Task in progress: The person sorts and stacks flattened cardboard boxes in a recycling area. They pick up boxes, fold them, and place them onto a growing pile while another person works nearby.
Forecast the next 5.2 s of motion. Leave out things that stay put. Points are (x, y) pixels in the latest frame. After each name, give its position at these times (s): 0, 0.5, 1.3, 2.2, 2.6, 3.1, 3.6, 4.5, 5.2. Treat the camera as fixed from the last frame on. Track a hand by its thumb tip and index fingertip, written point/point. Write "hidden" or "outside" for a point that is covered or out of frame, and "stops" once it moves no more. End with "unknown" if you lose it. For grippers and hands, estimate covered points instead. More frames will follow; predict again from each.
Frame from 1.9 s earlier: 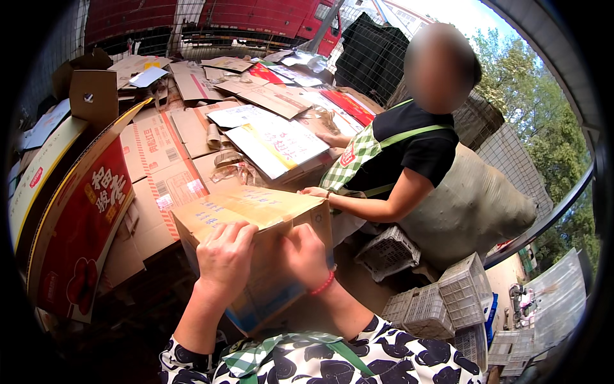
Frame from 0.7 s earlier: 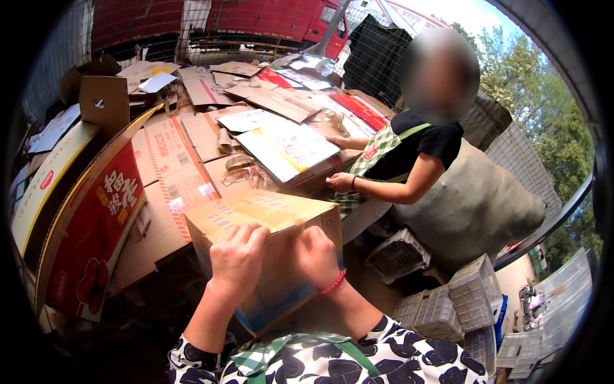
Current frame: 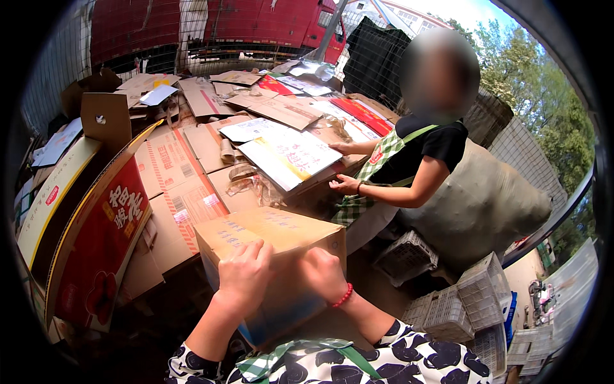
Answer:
left hand: (271, 275)/(267, 248) (268, 271)/(261, 245) (269, 260)/(260, 236) (264, 252)/(266, 239) (267, 254)/(275, 239) (270, 250)/(273, 241) (276, 261)/(263, 243) (261, 258)/(261, 252) (261, 251)/(260, 240)
right hand: (301, 260)/(308, 261) (294, 255)/(292, 260) (293, 257)/(297, 264) (301, 212)/(312, 225) (326, 226)/(305, 236) (328, 254)/(323, 212) (291, 220)/(290, 226) (265, 211)/(270, 218) (275, 200)/(273, 208)

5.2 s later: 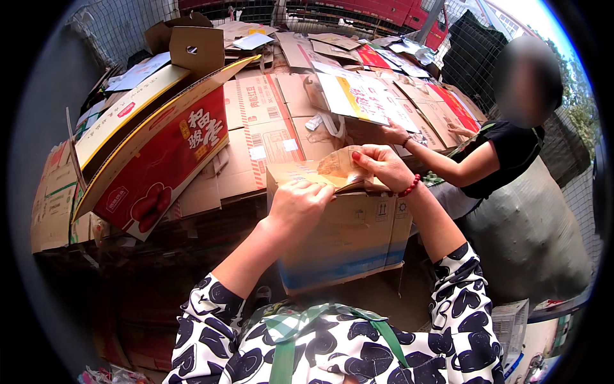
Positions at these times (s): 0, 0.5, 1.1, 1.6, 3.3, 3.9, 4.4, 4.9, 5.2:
brown cardboard box with blue stripe: (338, 221) (285, 270) (185, 326) (153, 362) (169, 360) (164, 362) (171, 362) (176, 363) (176, 364)
left hand: (327, 200)/(330, 189) (274, 258)/(280, 246) (147, 314)/(148, 305) (129, 352)/(130, 347) (154, 341)/(149, 349) (155, 344)/(149, 351) (158, 341)/(150, 347) (161, 346)/(151, 350) (161, 363)/(151, 365)
right hand: (356, 155)/(351, 163) (301, 205)/(299, 213) (143, 278)/(147, 280) (134, 328)/(137, 332) (169, 328)/(171, 331) (165, 335)/(166, 339) (173, 329)/(179, 331) (189, 316)/(193, 312) (190, 281)/(195, 277)

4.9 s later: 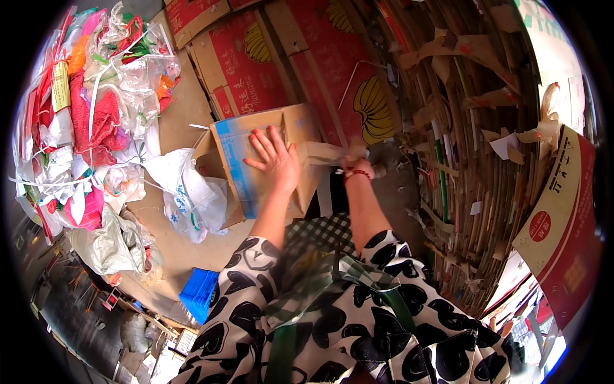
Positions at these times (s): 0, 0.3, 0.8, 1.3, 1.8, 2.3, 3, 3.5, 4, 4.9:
brown cardboard box with blue stripe: (264, 163) (258, 159) (220, 164) (257, 193) (313, 220) (407, 338) (424, 313) (395, 293) (386, 233) (335, 307)
left hand: (291, 145)/(269, 126) (253, 150)/(236, 131) (177, 169)/(173, 170) (207, 161)/(211, 157) (180, 172)/(186, 162) (367, 383)/(393, 365) (407, 358)/(424, 349) (385, 359)/(405, 345) (378, 263)/(383, 251) (312, 324)/(322, 333)
right hand: (350, 159)/(356, 163) (399, 153)/(403, 156) (429, 133)/(424, 128) (410, 237)/(402, 228) (463, 298)/(462, 295) (438, 314)/(453, 307) (400, 296)/(406, 287) (390, 273)/(404, 264) (375, 244)/(391, 231) (399, 312)/(402, 295)

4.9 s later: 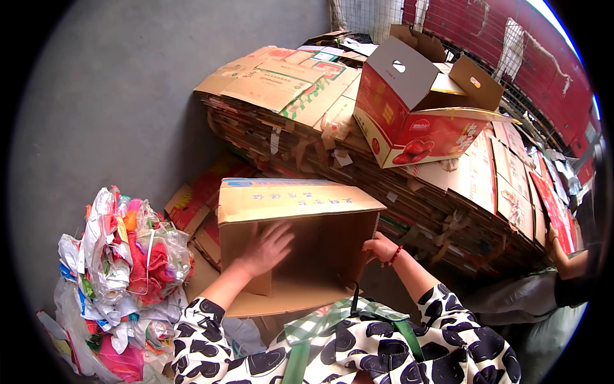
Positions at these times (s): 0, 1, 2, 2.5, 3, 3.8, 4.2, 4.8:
brown cardboard box with blue stripe: (297, 245) (236, 239) (243, 188) (262, 217) (289, 217) (261, 226) (252, 127) (247, 101)
left hand: (287, 250)/(285, 239) (169, 262)/(165, 246) (207, 233)/(206, 228) (215, 281)/(214, 272) (245, 292)/(244, 286) (204, 270)/(190, 257) (209, 255)/(205, 248) (246, 211)/(249, 210)
right hand: (362, 247)/(355, 241) (299, 185)/(294, 185) (311, 167)/(311, 184) (321, 202)/(308, 208) (369, 192)/(375, 189) (337, 205)/(335, 186) (331, 140)/(333, 134) (316, 116)/(313, 120)

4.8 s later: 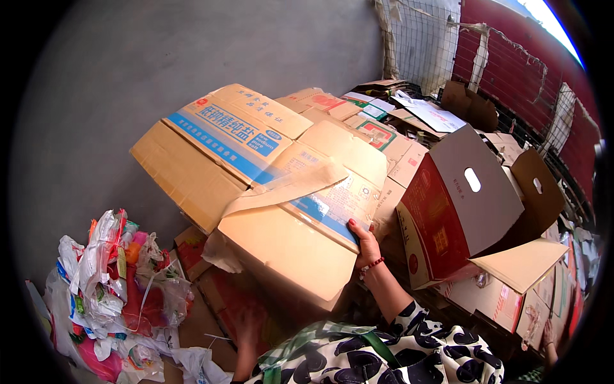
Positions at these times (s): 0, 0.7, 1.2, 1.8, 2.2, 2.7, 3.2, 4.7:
brown cardboard box with blue stripe: (269, 182) (409, 73) (409, 73) (409, 73) hidden hidden hidden hidden
red gift carton with handle flaps: (475, 211) (475, 211) (484, 228) (416, 234) (269, 250) (242, 328) (244, 332) (247, 339)
left hand: (248, 307)/(253, 304) (292, 258)/(292, 253) (484, 201)/(521, 179) (428, 305)/(443, 299) (132, 366)/(125, 343) (180, 375)/(176, 369) (205, 369)/(205, 367) (248, 322)/(230, 293)
right hand: (351, 220)/(346, 220) (391, 122)/(388, 123) (384, 301)/(380, 298) (456, 282)/(442, 272) (420, 213)/(394, 212) (255, 263)/(255, 263) (275, 307)/(272, 290) (262, 319)/(257, 298)

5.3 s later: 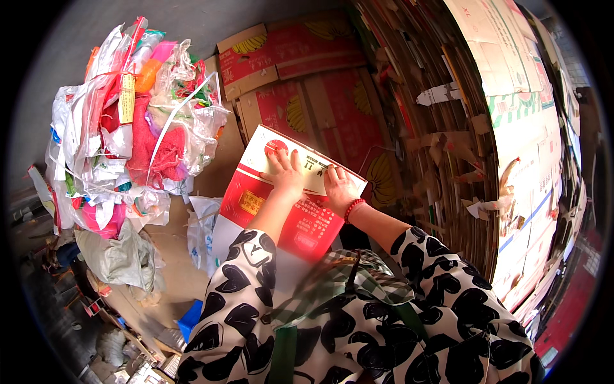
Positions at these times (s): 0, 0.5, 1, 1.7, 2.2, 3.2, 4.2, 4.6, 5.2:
red gift carton with handle flaps: (286, 204) (286, 198) (281, 202) (278, 203) (283, 206) (251, 243) (264, 236) (268, 243) (283, 225)
right hand: (322, 205)/(328, 171) (320, 203)/(325, 173) (305, 164)/(313, 160) (321, 140)/(321, 142) (364, 114)/(361, 112) (246, 322)/(241, 326) unknown

